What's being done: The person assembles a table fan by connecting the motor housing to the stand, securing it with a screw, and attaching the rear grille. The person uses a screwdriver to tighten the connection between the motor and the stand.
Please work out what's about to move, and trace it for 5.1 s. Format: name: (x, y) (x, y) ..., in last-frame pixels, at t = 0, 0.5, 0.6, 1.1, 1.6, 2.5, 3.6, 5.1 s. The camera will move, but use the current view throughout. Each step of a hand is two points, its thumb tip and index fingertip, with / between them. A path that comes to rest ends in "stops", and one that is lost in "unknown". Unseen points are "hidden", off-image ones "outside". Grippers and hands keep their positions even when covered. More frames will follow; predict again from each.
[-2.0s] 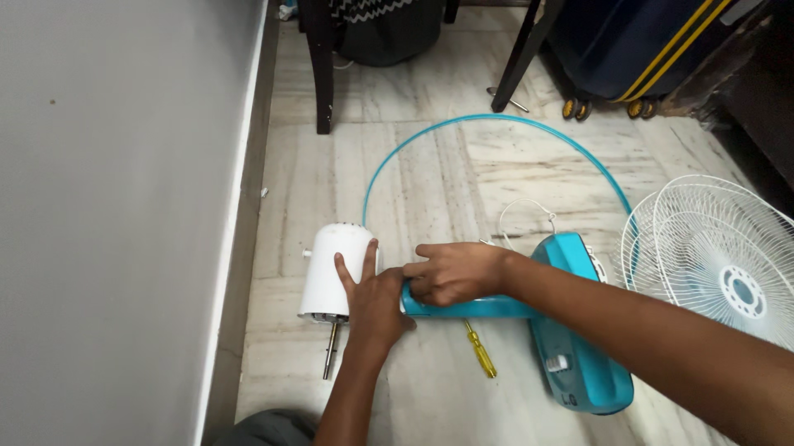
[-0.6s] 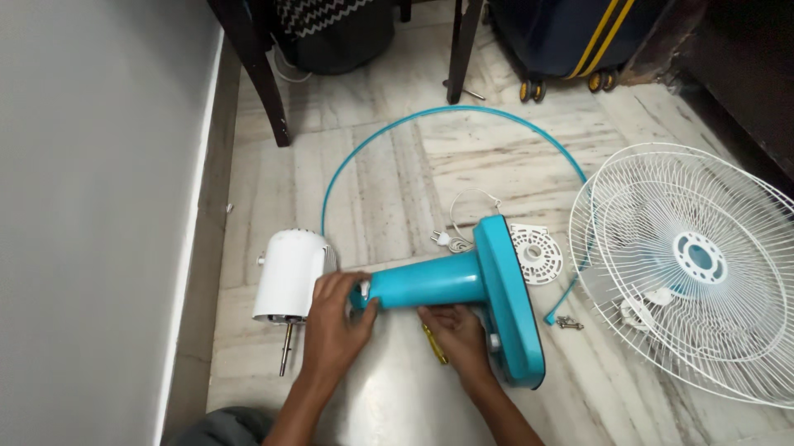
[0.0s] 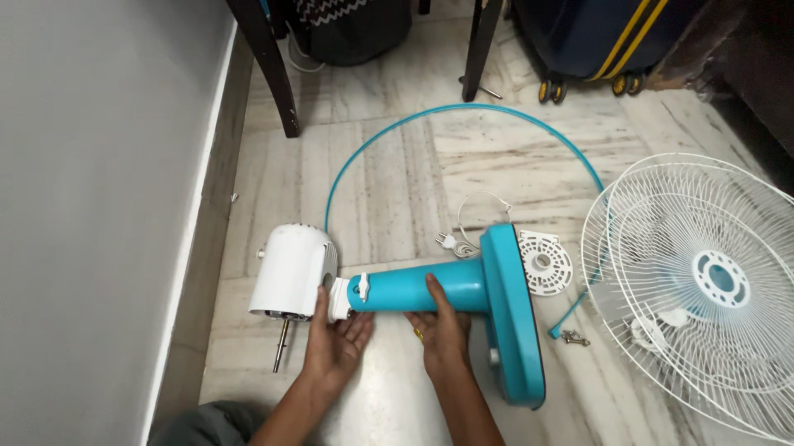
teal fan stand with base: (471, 289) (474, 291) (473, 290) (471, 286) (470, 285) (465, 289) (447, 276) (454, 283)
left hand: (320, 291)/(352, 297) (334, 277)/(356, 272) (334, 278)/(350, 274) (334, 279)/(349, 279) (334, 278)/(347, 277) (331, 280)/(342, 277) (336, 279)/(350, 274) (334, 274)/(344, 268)
right hand: (429, 280)/(431, 282) (434, 281)/(431, 283) (434, 282)/(433, 282) (437, 281)/(432, 285) (437, 282)/(432, 292) (436, 288)/(434, 288) (365, 291)/(356, 272) (418, 322)/(410, 266)

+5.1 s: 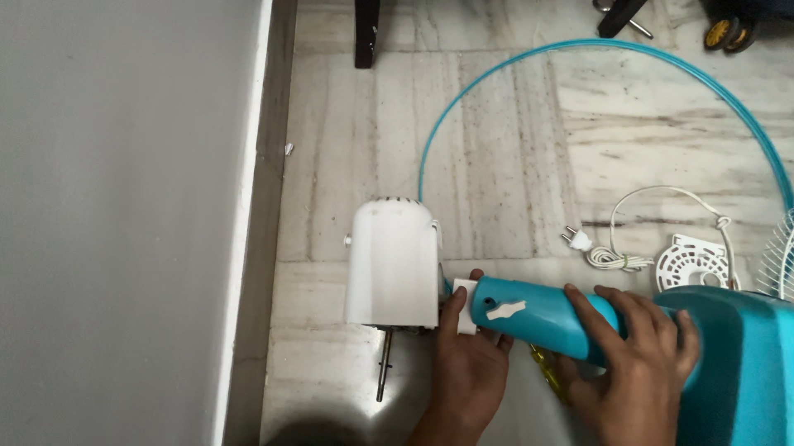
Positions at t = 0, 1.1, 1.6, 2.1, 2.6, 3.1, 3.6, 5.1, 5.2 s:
teal fan stand with base: (664, 344) (671, 335) (670, 335) (673, 335) (681, 337) (679, 337) (677, 337) (678, 330) (683, 333)
left hand: (460, 292)/(465, 278) (469, 300)/(472, 284) (469, 301)/(471, 291) (469, 301)/(476, 289) (467, 302)/(480, 294) (469, 303)/(485, 288) (467, 300)/(503, 300) (468, 301)/(474, 291) (468, 300)/(472, 291)
right hand: (564, 366)/(569, 293) (579, 375)/(578, 293) (575, 372)/(573, 295) (577, 374)/(574, 298) (524, 348)/(535, 296) (505, 320)/(521, 295) (497, 307)/(513, 288) (581, 316)/(597, 307) (581, 322)/(595, 316)

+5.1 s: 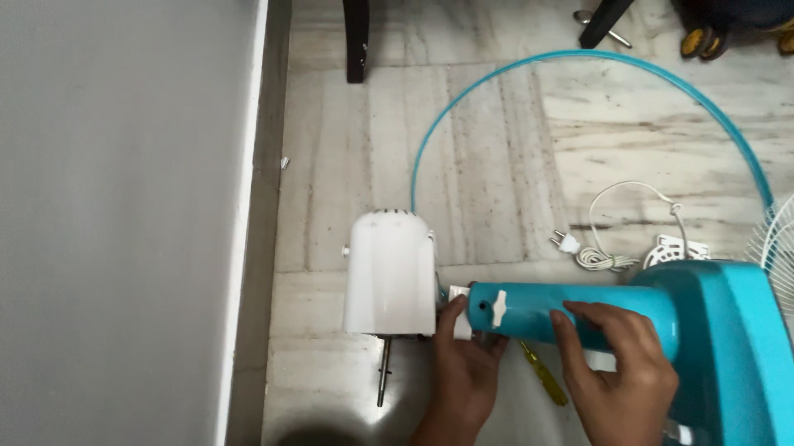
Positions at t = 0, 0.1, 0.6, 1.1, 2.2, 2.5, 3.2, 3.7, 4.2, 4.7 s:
teal fan stand with base: (650, 325) (655, 327) (661, 335) stops
long metal screw: hidden hidden hidden (781, 419) (759, 435) (597, 406) (562, 362) stops
small metal nut: hidden hidden hidden hidden hidden (612, 413) (598, 390) (589, 376) stops
left hand: (458, 305)/(464, 296) (458, 304)/(463, 296) (473, 305)/(478, 298) (479, 322)/(503, 332) (583, 430)/(581, 409) (592, 437)/(600, 393) (553, 371)/(556, 354) stops
right hand: (561, 314)/(574, 305) (561, 320)/(574, 314) (625, 362)/(638, 353) outside/(793, 429) outside (596, 417)/(610, 405) (585, 377)/(570, 358) (586, 391)/(580, 358) (592, 394)/(595, 364) (587, 380)/(578, 359)

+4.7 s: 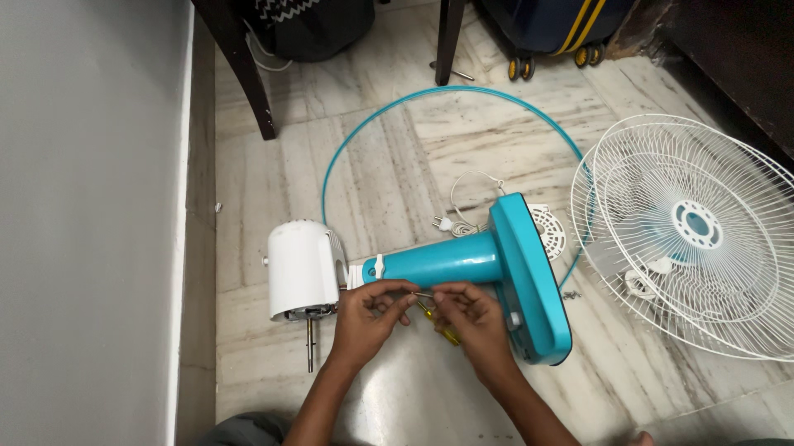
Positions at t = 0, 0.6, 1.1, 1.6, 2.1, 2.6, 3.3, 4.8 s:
long metal screw: (423, 294) (423, 294) (424, 295) (425, 295) (423, 295) (452, 300) (407, 297) (366, 266)
small metal nut: (435, 296) (436, 295) (436, 296) (437, 297) hidden hidden (415, 345) hidden
left hand: (414, 300)/(415, 289) (413, 299)/(414, 288) (413, 299)/(414, 290) (415, 300)/(414, 290) (411, 296)/(412, 285) (400, 282)/(393, 297) (393, 285)/(399, 281) (356, 281)/(379, 281)
right hand: (440, 302)/(435, 291) (444, 306)/(441, 282) (447, 298)/(439, 278) (444, 294)/(430, 289) (433, 309)/(433, 288) (436, 305)/(435, 288) (426, 325)/(422, 308) (366, 267)/(367, 256)

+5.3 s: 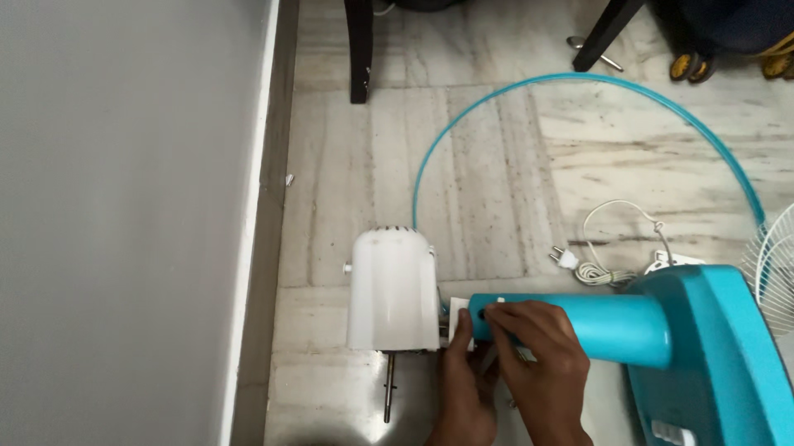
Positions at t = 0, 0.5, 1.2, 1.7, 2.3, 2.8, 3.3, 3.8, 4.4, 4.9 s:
yellow screwdriver: (528, 366) (528, 366) (528, 366) (528, 362) (529, 358) (530, 363) (523, 374) (565, 367) (559, 333) (520, 303)
small metal nut: hidden hidden hidden hidden (524, 416) (484, 350) hidden hidden hidden hidden
left hand: (464, 316)/(483, 313) (461, 315)/(485, 317) (461, 313)/(485, 327) (476, 323)/(478, 318) (528, 433)/(522, 408) (481, 350)/(483, 349) (467, 339)/(471, 332) (478, 339)/(479, 322) (478, 340)/(479, 318) (483, 349)/(480, 318)
right hand: (494, 324)/(495, 306) (486, 320)/(487, 307) (491, 332)/(496, 301) (541, 363)/(546, 350) (548, 413)/(566, 398) (557, 406)/(570, 389) (553, 418)/(561, 410) (583, 408)/(603, 384) (583, 373)/(587, 349) (517, 339)/(525, 316)

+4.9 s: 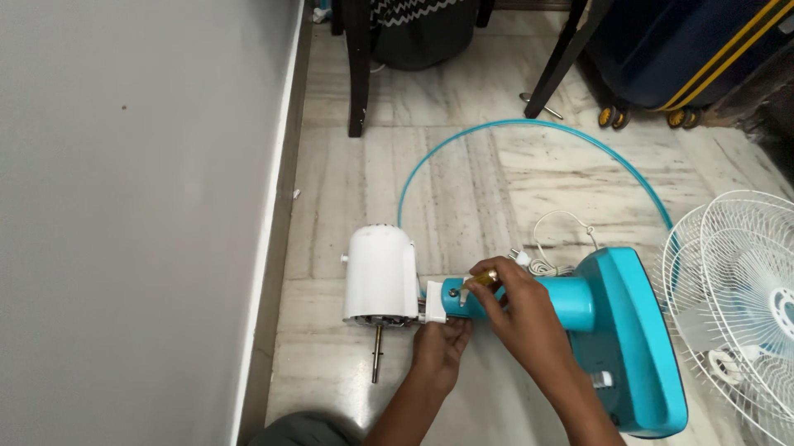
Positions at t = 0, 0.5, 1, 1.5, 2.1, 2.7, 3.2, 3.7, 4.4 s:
yellow screwdriver: (480, 281) (471, 275) (465, 277) (463, 276) (456, 270) (461, 264) (458, 272) stops
right hand: (470, 285)/(476, 272) (448, 272)/(479, 276) (449, 287)/(464, 270) (478, 278)/(471, 268) (452, 281)/(457, 273) (444, 274)/(467, 263) (455, 284)/(448, 274) (464, 280)/(455, 268) (461, 280)/(455, 270)

